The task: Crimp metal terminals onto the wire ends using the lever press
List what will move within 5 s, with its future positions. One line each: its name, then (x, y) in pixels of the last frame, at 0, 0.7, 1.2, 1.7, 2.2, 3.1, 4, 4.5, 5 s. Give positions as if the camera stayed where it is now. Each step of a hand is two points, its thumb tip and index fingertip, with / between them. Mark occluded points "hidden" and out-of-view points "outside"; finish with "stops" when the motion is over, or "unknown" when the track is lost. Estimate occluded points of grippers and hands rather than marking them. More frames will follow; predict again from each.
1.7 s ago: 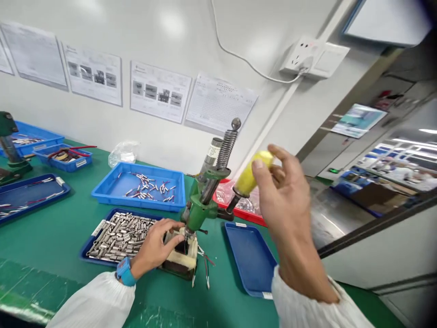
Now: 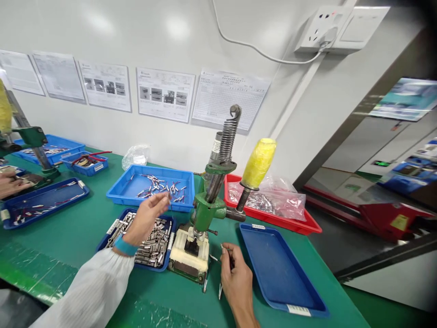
short wire with metal terminal: (223, 249) (221, 247) (194, 241) (193, 241) (193, 242) (198, 243) (191, 237) (197, 238) (176, 222)
short wire with metal terminal: hidden hidden hidden hidden hidden hidden (210, 261) (216, 252) (223, 251)
small metal sleeve: hidden hidden hidden hidden (184, 223) (197, 235) hidden hidden hidden
left hand: (166, 200)/(168, 195) (167, 225)/(171, 224) (168, 227)/(172, 228) (172, 222)/(175, 221) (185, 222)/(184, 211) (193, 233)/(196, 226) (190, 235)/(192, 230) (196, 236)/(196, 235) (174, 218)/(176, 215)
right hand: (224, 250)/(221, 248) (221, 253)/(224, 249) (193, 242)/(191, 258) (192, 246)/(191, 264) (192, 246)/(190, 263) (193, 246)/(190, 260) (269, 184)/(276, 178) (219, 252)/(214, 254) (223, 251)/(219, 251)

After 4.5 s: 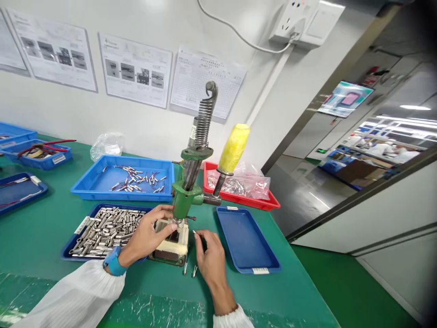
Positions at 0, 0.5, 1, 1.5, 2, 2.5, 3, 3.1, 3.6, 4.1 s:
short wire with metal terminal: (177, 225) (154, 212) (152, 213) hidden hidden hidden hidden hidden hidden hidden
short wire with metal terminal: (196, 235) (202, 233) (201, 232) (201, 233) (199, 233) (174, 228) (174, 229) (175, 229) (175, 230) (173, 224)
small metal sleeve: hidden hidden hidden hidden hidden (162, 219) (170, 219) (172, 218) stops
left hand: (176, 223)/(177, 222) (152, 208)/(155, 205) (150, 210)/(153, 207) (148, 199)/(148, 192) (147, 223)/(150, 220) (160, 217)/(162, 213) (168, 217)/(170, 214) (170, 218)/(172, 215) (172, 220)/(176, 212) (171, 224)/(171, 219)
right hand: (198, 234)/(195, 237) (203, 233)/(199, 233) (202, 233)/(199, 233) (202, 233)/(199, 233) (198, 238)/(199, 232) (174, 229)/(171, 240) (174, 230)/(171, 245) (174, 230)/(171, 245) (174, 234)/(171, 248) (237, 116)/(228, 131)

